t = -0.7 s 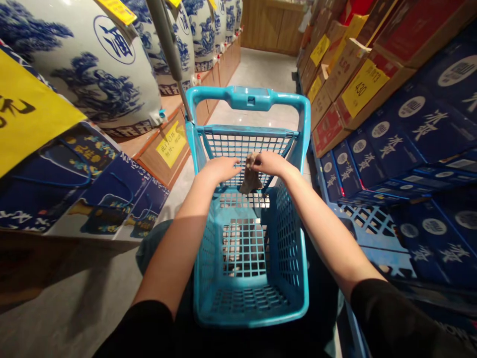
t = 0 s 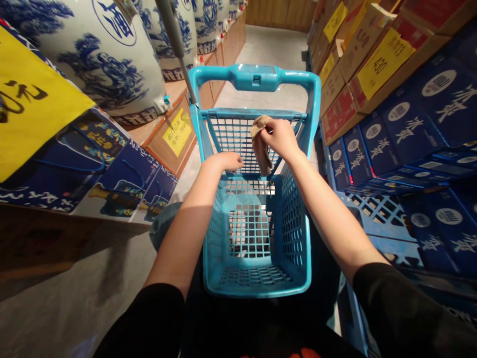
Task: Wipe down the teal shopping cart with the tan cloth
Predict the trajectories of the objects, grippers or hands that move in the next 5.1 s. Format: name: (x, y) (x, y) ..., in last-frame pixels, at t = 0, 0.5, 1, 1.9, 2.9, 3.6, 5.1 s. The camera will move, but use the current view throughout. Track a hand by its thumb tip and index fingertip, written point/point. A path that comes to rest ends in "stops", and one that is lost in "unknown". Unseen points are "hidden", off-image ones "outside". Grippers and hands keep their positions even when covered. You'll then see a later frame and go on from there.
tan cloth: (260, 145) (253, 166) (257, 162) (251, 141) (260, 153) (263, 158) (256, 164)
right hand: (262, 132)/(259, 135) (256, 154)/(254, 154) (256, 149)/(254, 148) (258, 129)/(253, 129) (268, 134)/(268, 132) (272, 129)/(270, 134) (264, 146)/(259, 147)

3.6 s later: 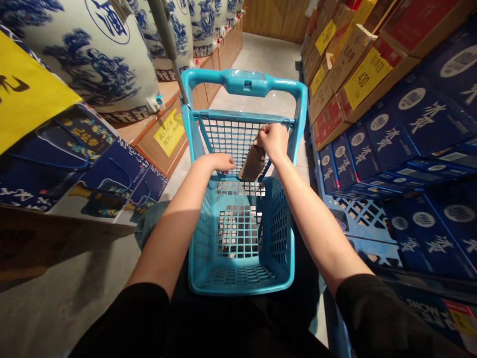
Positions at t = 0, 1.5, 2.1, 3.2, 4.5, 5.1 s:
tan cloth: (254, 161) (247, 167) (249, 148) (231, 125) (250, 131) (252, 137)
left hand: (234, 168)/(231, 174) (235, 167)/(231, 174) (244, 157)/(244, 156) (230, 130)/(232, 124) (254, 144)/(264, 134) (259, 146)/(264, 143)
right hand: (263, 134)/(261, 138) (255, 150)/(250, 151) (258, 114)/(261, 124) (264, 118)/(261, 119) (280, 134)/(290, 105) (277, 131)/(277, 109)

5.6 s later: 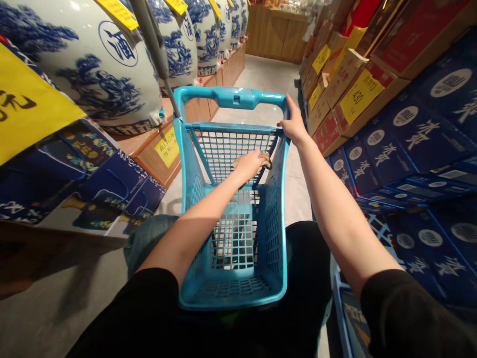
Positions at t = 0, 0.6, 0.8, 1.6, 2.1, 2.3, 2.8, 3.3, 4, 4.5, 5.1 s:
tan cloth: (255, 160) (250, 157) (253, 155) (263, 144) (253, 172) (255, 171) (274, 168) (265, 155) (267, 157) (266, 149) (268, 151)
teal shopping cart: (234, 199) (231, 212) (229, 214) (232, 209) (232, 208) (231, 204) (233, 205) (233, 205) (233, 205) (233, 205) (231, 208)
right hand: (271, 122)/(275, 95) (280, 132)/(281, 109) (281, 132)/(281, 110) (279, 132)/(275, 127) (281, 131)/(275, 125) (281, 131)/(275, 124) (283, 131)/(276, 123) (280, 130)/(275, 124) (283, 131)/(274, 124) stops

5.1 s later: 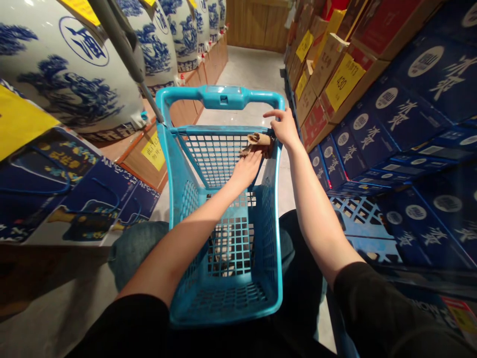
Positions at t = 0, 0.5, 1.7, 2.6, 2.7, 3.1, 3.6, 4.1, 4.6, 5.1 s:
tan cloth: (257, 144) (256, 146) (256, 156) (260, 145) (262, 142) (252, 161) (253, 156) (247, 146) (259, 160) (256, 174)
left hand: (253, 165)/(260, 155) (252, 169)/(260, 155) (252, 173)/(258, 164) (252, 165)/(260, 151) (251, 162)/(258, 146) (249, 174)/(250, 166) (248, 171)/(253, 160) (244, 163)/(246, 151) (250, 176)/(253, 170) (248, 183)/(250, 181)

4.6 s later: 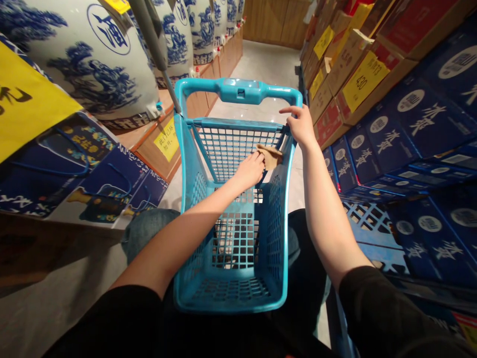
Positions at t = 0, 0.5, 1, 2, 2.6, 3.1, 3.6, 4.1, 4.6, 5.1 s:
tan cloth: (269, 156) (265, 170) (267, 166) (256, 185) (278, 150) (273, 162) (265, 184) (266, 180) (274, 145) (260, 142)
left hand: (259, 172)/(262, 166) (256, 179)/(258, 177) (257, 176)/(259, 174) (259, 193)/(261, 183) (266, 160)/(276, 154) (264, 169)/(268, 168) (257, 186)/(261, 188) (259, 183)/(263, 183) (257, 159)/(269, 149) (248, 154)/(249, 152)

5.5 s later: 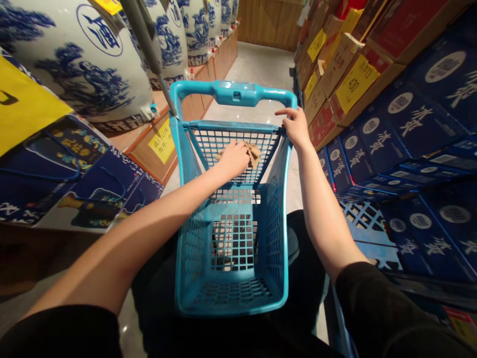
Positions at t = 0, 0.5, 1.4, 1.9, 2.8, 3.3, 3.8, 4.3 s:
tan cloth: (250, 153) (257, 151) (245, 157) (244, 146) (254, 157) (245, 145) (241, 161) (236, 152)
left hand: (248, 159)/(247, 160) (248, 151)/(253, 150) (236, 158)/(238, 156) (234, 152)/(237, 148) (244, 162)/(246, 157) (240, 150)/(241, 142) (237, 151)/(239, 149) (228, 143)/(237, 134)
right hand: (281, 120)/(274, 115) (283, 120)/(276, 114) (284, 121)/(276, 115) (282, 121)/(275, 115) (283, 122)/(276, 116) (283, 123)/(277, 117) (235, 157)/(223, 138) (237, 145)/(232, 141)

